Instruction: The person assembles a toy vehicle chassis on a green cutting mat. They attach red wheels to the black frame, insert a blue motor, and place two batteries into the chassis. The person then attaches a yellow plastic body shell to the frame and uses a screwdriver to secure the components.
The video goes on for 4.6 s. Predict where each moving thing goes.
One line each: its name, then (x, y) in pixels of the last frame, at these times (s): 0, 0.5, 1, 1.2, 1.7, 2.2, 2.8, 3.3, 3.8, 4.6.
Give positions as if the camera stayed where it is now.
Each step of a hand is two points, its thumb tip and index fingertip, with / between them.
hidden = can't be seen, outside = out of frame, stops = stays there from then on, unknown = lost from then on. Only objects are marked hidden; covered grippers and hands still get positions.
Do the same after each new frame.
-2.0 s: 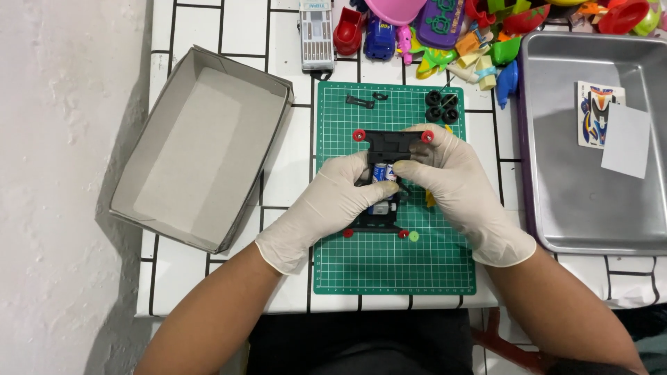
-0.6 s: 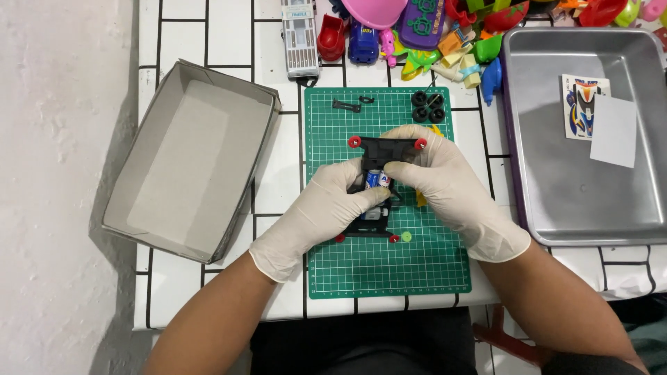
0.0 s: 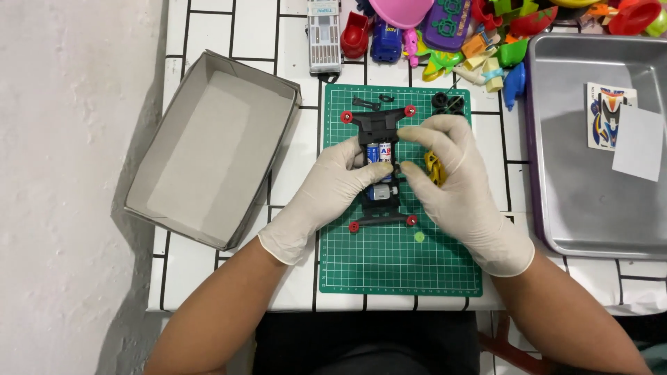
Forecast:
black toy car chassis with red rollers: (380, 167) (383, 171) (386, 164) (388, 162) (390, 166) (373, 169) (374, 171) (369, 172) (376, 175) (381, 181)
blue and white AA battery: (386, 156) (389, 164) (430, 154) (416, 161) (421, 166) (513, 153) (562, 237) outside hidden hidden
blue and white AA battery: (373, 156) (377, 161) (379, 159) (385, 159) (387, 156) (504, 121) (554, 208) (655, 204) (635, 208) (634, 205)
left hand: (394, 167)/(393, 146) (394, 160)/(397, 142) (390, 156)/(393, 136) (384, 151)/(394, 142) (378, 153)/(394, 147) (365, 149)/(381, 139) (364, 167)/(359, 127) (362, 171)/(362, 128) (370, 175)/(365, 125) (372, 174)/(368, 126)
right hand: (405, 161)/(402, 127) (390, 173)/(391, 143) (432, 154)/(432, 131) (421, 165)/(395, 156) (387, 171)/(391, 171) (517, 119)/(494, 84) (558, 224)/(553, 192) (657, 218)/(658, 194) (656, 230)/(624, 209) (646, 227)/(638, 193)

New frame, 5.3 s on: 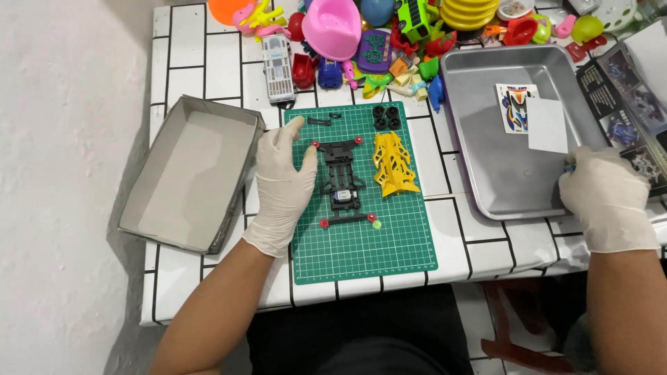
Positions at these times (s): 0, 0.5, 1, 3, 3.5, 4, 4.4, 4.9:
blue and white AA battery: (570, 165) (563, 172) (555, 181) (485, 189) stops
left hand: (307, 148)/(301, 121) (311, 146)/(305, 122) (307, 145)/(299, 122) (289, 152)/(286, 64) (266, 140)/(297, 98) (274, 121)/(286, 141) (280, 126)/(278, 160) (279, 122)/(286, 147)
right hand: (578, 181)/(574, 166) (569, 162)/(578, 154) (582, 160)/(578, 149) (441, 100)/(441, 51) (466, 98)/(473, 71) (465, 102)/(452, 122) (453, 115)/(467, 140) (455, 104)/(460, 131)

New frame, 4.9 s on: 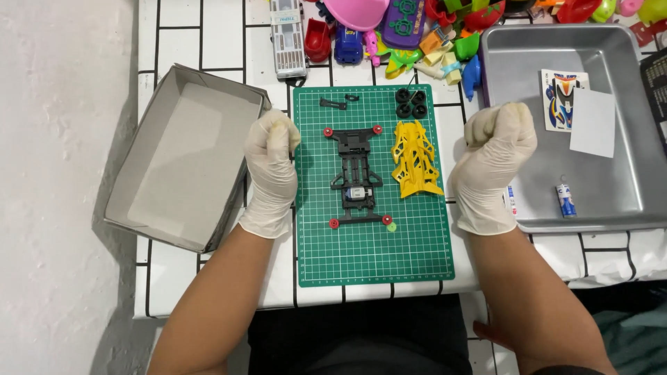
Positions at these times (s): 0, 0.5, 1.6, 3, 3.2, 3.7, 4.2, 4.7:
left hand: (285, 118)/(291, 148) (266, 147)/(272, 68) (342, 160)/(349, 116) (349, 161)/(351, 110) (349, 162)/(351, 108) (349, 155)/(349, 107) (256, 21)/(282, 1) (280, 23)/(302, 0)
right hand: (495, 107)/(497, 141) (481, 106)/(476, 76) (399, 116)/(399, 97) (362, 158)/(354, 141) (362, 157)/(355, 142) (368, 147)/(356, 135) (322, 259)/(310, 256) (303, 294)/(299, 298)

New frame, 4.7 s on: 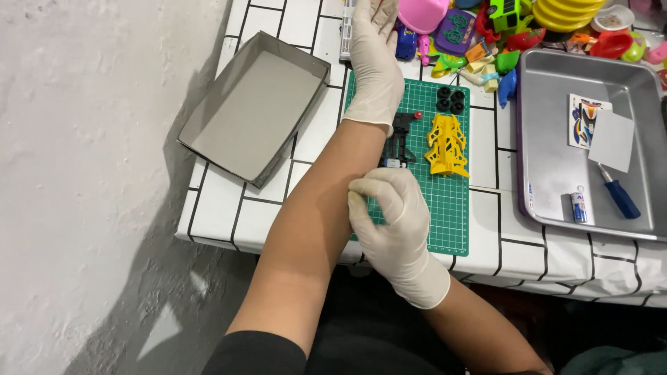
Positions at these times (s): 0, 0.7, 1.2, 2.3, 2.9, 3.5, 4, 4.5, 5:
black toy car chassis with red rollers: (397, 148) (397, 148) (397, 148) (401, 146) (400, 144) (386, 146) stops
left hand: outside (334, 16)/outside (335, 16)/outside (395, 126)/(407, 121) (393, 132)/(401, 113) (367, 137)/(368, 114) (369, 160)/(368, 117) (376, 166)/(380, 137) (368, 169)/(378, 136)
right hand: (349, 198)/(347, 197) (330, 227)/(329, 225) (344, 199)/(344, 190) (449, 133)/(450, 128) (462, 130)/(459, 126) (460, 131)/(457, 127) (454, 135)/(449, 131) (400, 174)/(406, 165) (404, 169)/(406, 157)

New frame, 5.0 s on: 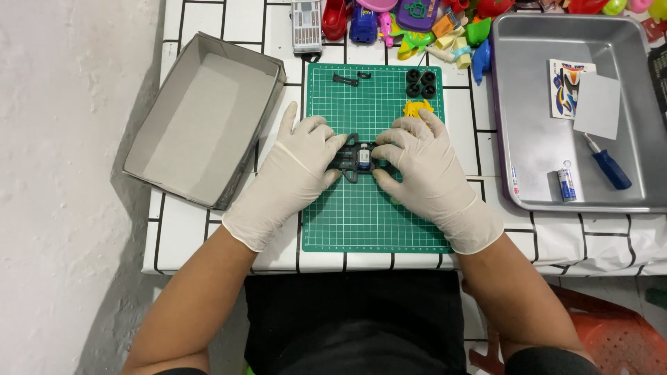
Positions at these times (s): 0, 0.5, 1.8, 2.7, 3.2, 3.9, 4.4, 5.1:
black toy car chassis with red rollers: (348, 157) (353, 156) (357, 132) (357, 132) (357, 132) (353, 148) (353, 144) (359, 151)
black wheel with metal axle: (413, 90) (413, 90) (393, 117) (456, 102) (453, 103) (380, 221) (379, 211) (376, 208)
small light green gear: (395, 199) (395, 199) (395, 199) (397, 201) (386, 175) (370, 139) (371, 142) hidden
left hand: (338, 174)/(342, 138) (354, 158)/(360, 125) (396, 123)/(391, 111) (401, 194)/(399, 191) (404, 190)/(396, 194) (371, 136)/(374, 130) (374, 138)/(376, 136) (378, 146)/(374, 146)
right hand: (375, 171)/(375, 159) (432, 111)/(421, 94) (397, 122)/(398, 112) (465, 100)/(465, 88) (463, 102)/(465, 92) (383, 218)/(380, 211) (385, 211)/(378, 203) (383, 208)/(378, 200)

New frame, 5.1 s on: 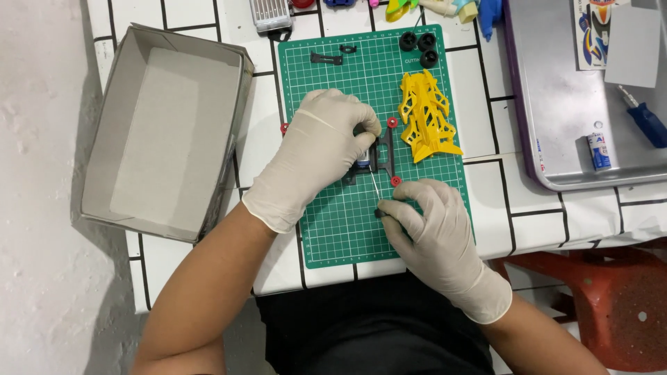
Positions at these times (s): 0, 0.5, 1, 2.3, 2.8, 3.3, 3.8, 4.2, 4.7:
black wheel with metal axle: (381, 213) (380, 205) (377, 196) (380, 189) (380, 188) (380, 185) (380, 181) (381, 179) (395, 161)
small light green gear: hidden hidden hidden hidden hidden hidden (372, 133) (371, 132) (357, 120)
left hand: (374, 139)/(369, 140) (363, 134)/(364, 137) (360, 128)/(363, 133) (372, 129)/(368, 129) (371, 131)/(369, 133) (370, 131)/(369, 133) (369, 131)/(368, 131) (365, 125)/(369, 129) (351, 116)/(357, 104)
right hand: (389, 212)/(383, 206) (389, 204)/(381, 198) (383, 196)/(377, 190) (385, 188)/(382, 177) (385, 188)/(381, 180) (387, 184)/(381, 178) (389, 182)/(382, 174) (391, 179)/(385, 170) (406, 157)/(399, 152)

